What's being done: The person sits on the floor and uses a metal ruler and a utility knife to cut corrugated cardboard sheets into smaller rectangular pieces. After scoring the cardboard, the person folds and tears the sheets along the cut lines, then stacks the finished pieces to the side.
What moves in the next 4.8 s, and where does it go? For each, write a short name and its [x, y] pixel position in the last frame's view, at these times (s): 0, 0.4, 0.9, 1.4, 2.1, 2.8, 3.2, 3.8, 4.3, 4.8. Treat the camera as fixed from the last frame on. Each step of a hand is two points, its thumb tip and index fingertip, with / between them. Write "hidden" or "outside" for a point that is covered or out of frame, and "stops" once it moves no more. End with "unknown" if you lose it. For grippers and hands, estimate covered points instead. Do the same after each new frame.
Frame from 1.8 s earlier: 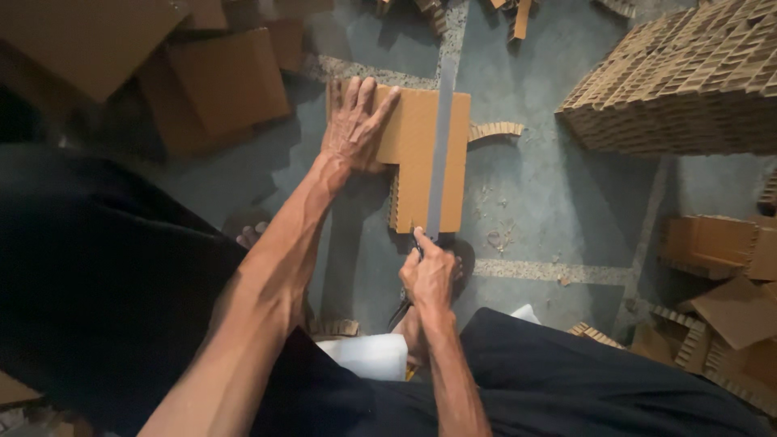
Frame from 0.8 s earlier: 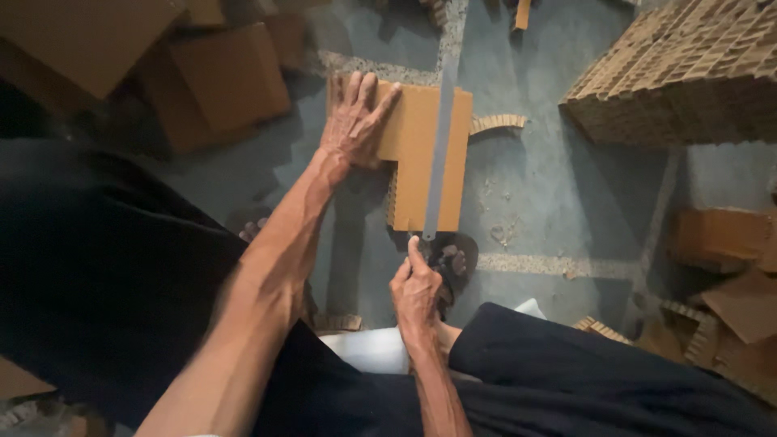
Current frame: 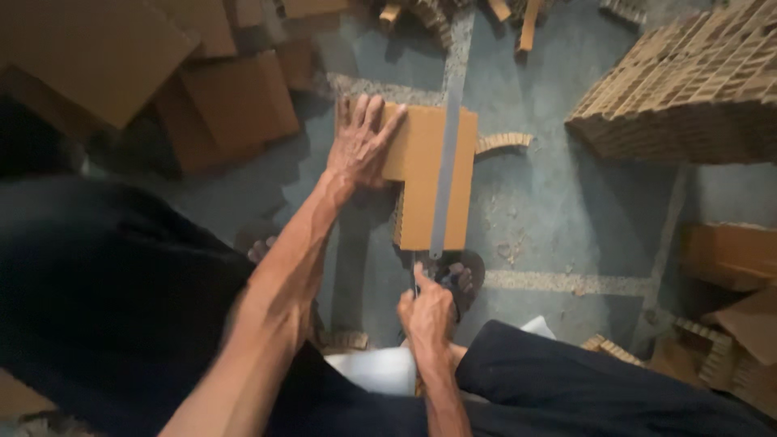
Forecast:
metal ruler: [447, 166] [447, 166] [447, 166] [447, 166] [447, 166] [452, 178] [469, 160] [434, 147] [398, 65] [398, 65]
utility knife: [416, 279] [428, 182] [416, 154] [413, 143] [422, 229] [454, 266] [451, 256] [431, 212] [412, 124] [410, 106]
L-shaped cardboard sheet: [421, 160] [414, 164] [405, 160] [401, 160] [417, 164] [422, 165] [400, 153] [391, 148] stops
left hand: [389, 186]/[401, 108] [380, 182]/[388, 104] [378, 184]/[387, 105] [381, 183]/[386, 103] [388, 182]/[387, 102] [390, 190]/[393, 102] [415, 207]/[325, 160] [391, 244]/[388, 171] [383, 214]/[391, 164] [384, 221]/[391, 168]
right hand: [409, 290]/[417, 266] [422, 180]/[438, 157] [411, 153]/[424, 130] [408, 146]/[419, 124] [426, 235]/[432, 215] [443, 253]/[457, 254] [441, 236]/[441, 231] [434, 197]/[448, 180] [408, 122]/[417, 100] [408, 106]/[409, 96]

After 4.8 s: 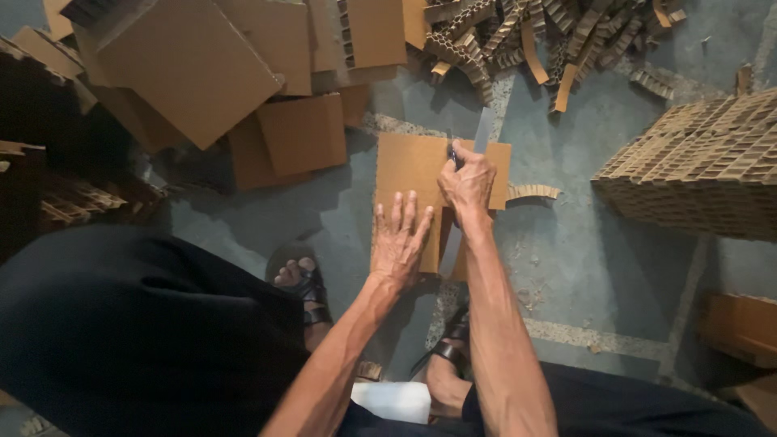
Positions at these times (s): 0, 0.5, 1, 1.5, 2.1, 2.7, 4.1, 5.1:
metal ruler: [478, 148] [478, 148] [478, 148] [478, 148] [469, 223] [467, 220] [460, 210] [456, 204]
utility knife: [453, 158] [451, 151] [447, 207] [446, 251] [464, 242] [459, 243] [454, 242] [464, 188]
L-shaped cardboard sheet: [425, 189] [424, 189] [427, 186] [432, 196] [438, 203] [436, 202] [426, 199] [428, 203]
left hand: [415, 262]/[427, 212] [410, 252]/[427, 208] [421, 275]/[428, 206] [415, 282]/[431, 212] [438, 228]/[442, 164] [439, 230]/[444, 158] [442, 191]/[455, 159] [441, 195]/[453, 166]
right hand: [451, 159]/[452, 148] [448, 157]/[450, 143] [444, 215]/[445, 207] [444, 252]/[446, 237] [453, 239]/[462, 236] [449, 238]/[457, 235] [442, 238]/[449, 230] [459, 184]/[472, 164]

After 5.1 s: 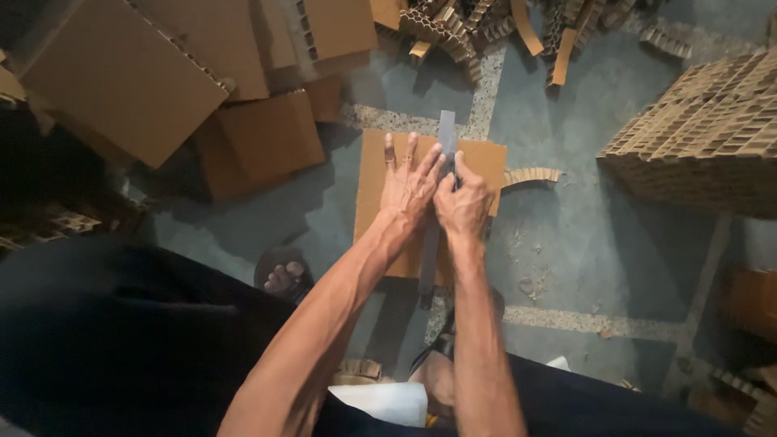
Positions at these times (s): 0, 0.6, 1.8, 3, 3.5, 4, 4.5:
metal ruler: [437, 200] [445, 209] [464, 190] [464, 190] [464, 190] [464, 190] [491, 212]
utility knife: [454, 177] [455, 254] [461, 174] [465, 200] [463, 210] [489, 229] [471, 252]
left hand: [432, 185]/[444, 153] [428, 223]/[446, 160] [404, 291]/[426, 190] [414, 292]/[426, 188] [414, 291]/[426, 188] [415, 292]/[426, 190] [404, 217]/[349, 198]
right hand: [449, 174]/[462, 150] [454, 258]/[457, 237] [455, 170]/[468, 150] [462, 198]/[461, 178] [463, 212]/[461, 193] [480, 223]/[480, 210] [448, 257]/[473, 255]

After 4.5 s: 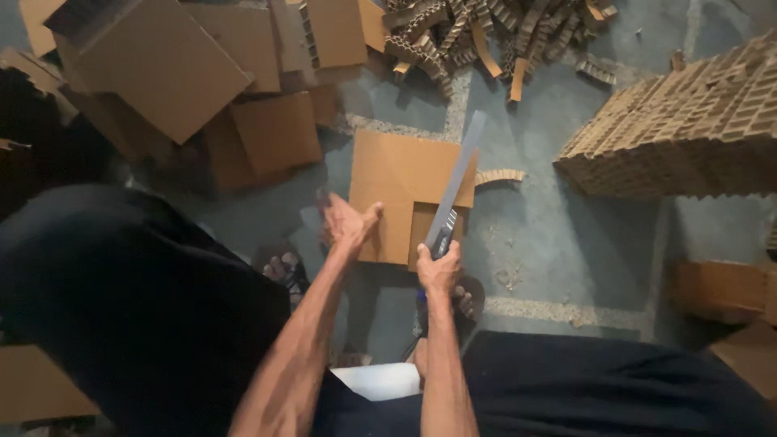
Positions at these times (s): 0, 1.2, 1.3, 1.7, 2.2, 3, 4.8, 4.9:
L-shaped cardboard sheet: [403, 187] [414, 185] [397, 217] [395, 222] [419, 231] [418, 251] [413, 244] [413, 280]
left hand: [381, 208]/[332, 195] [377, 191]/[305, 154] [379, 192]/[338, 159] [382, 198]/[386, 197] [422, 231]/[412, 207] [427, 240]/[432, 231] [403, 245]/[406, 242] [408, 273]/[403, 264]
right hand: [421, 247]/[444, 246] [491, 231]/[481, 218] [502, 233]/[483, 227] [494, 225]/[469, 215] [465, 206]/[464, 198] [474, 225]/[443, 214] unknown

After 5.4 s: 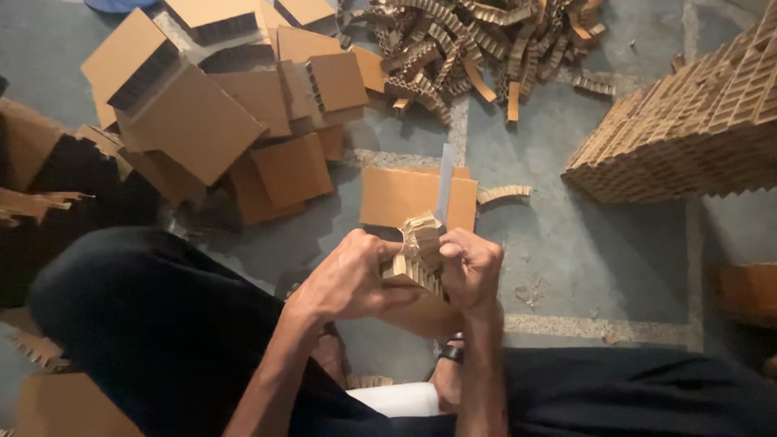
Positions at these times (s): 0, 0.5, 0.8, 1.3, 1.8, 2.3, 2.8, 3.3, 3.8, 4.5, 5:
L-shaped cardboard sheet: [415, 289] [422, 296] [422, 282] [409, 263] [396, 254] [384, 251] [349, 232] [347, 226] [380, 243] [416, 265] [409, 250]
honeycomb cardboard strip: [424, 237] [470, 221] [701, 242] hidden hidden hidden hidden hidden hidden hidden hidden
honeycomb cardboard strip: hidden hidden hidden [449, 257] [460, 242] [447, 241] [464, 234] [480, 220] [752, 238] hidden hidden
left hand: [414, 294]/[416, 272] [414, 304]/[422, 274] [403, 291]/[413, 263] [388, 283]/[399, 250] [358, 308]/[363, 249] [401, 315]/[404, 286] [374, 294]/[374, 273] [377, 288]/[373, 264] [384, 281]/[382, 252] [393, 280]/[391, 258] [411, 269]/[377, 266]
right hand: [447, 236]/[444, 246] [506, 222]/[477, 249] [696, 290]/[646, 226] [466, 232]/[465, 242] [495, 223]/[468, 243] [466, 222]/[453, 245] [539, 239]/[478, 227] [481, 215]/[466, 243] [688, 211]/[683, 202] [498, 178]/[482, 229] [463, 209]/[469, 210]

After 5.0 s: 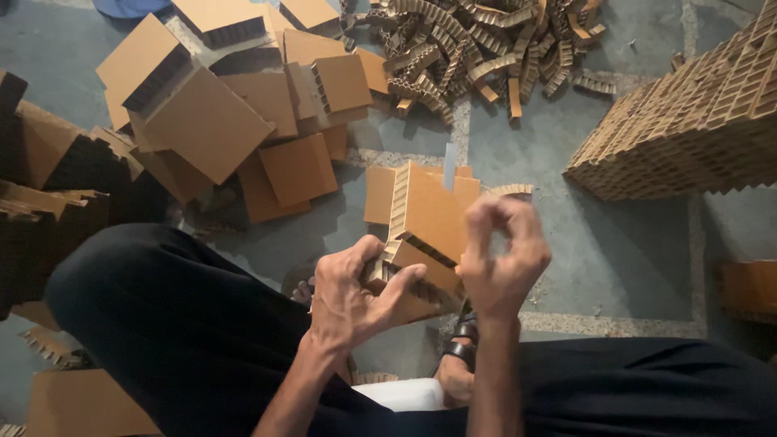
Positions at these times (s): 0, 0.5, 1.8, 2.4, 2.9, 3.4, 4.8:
utility knife: [463, 274] [463, 274] [463, 274] [452, 254] [470, 243] [478, 219] [425, 193]
L-shaped cardboard sheet: [419, 249] [405, 240] [426, 217] [207, 100] stops
L-shaped cardboard sheet: [381, 197] [381, 197] [381, 197] [381, 197] [423, 202] [420, 190] [413, 190]
honeycomb cardboard strip: hidden [417, 252] [519, 29] hidden hidden hidden hidden
left hand: [420, 268]/[386, 265] [433, 293]/[415, 267] [379, 277]/[392, 192] [291, 171]/[268, 112] [395, 227]/[371, 193] [393, 222]/[372, 211] [400, 212]/[406, 184]
right hand: [472, 208]/[477, 210] [425, 238]/[440, 242] [497, 194]/[506, 167] [448, 240]/[469, 227] [463, 247]/[474, 244] [462, 226]/[476, 222] [426, 196]/[433, 181]

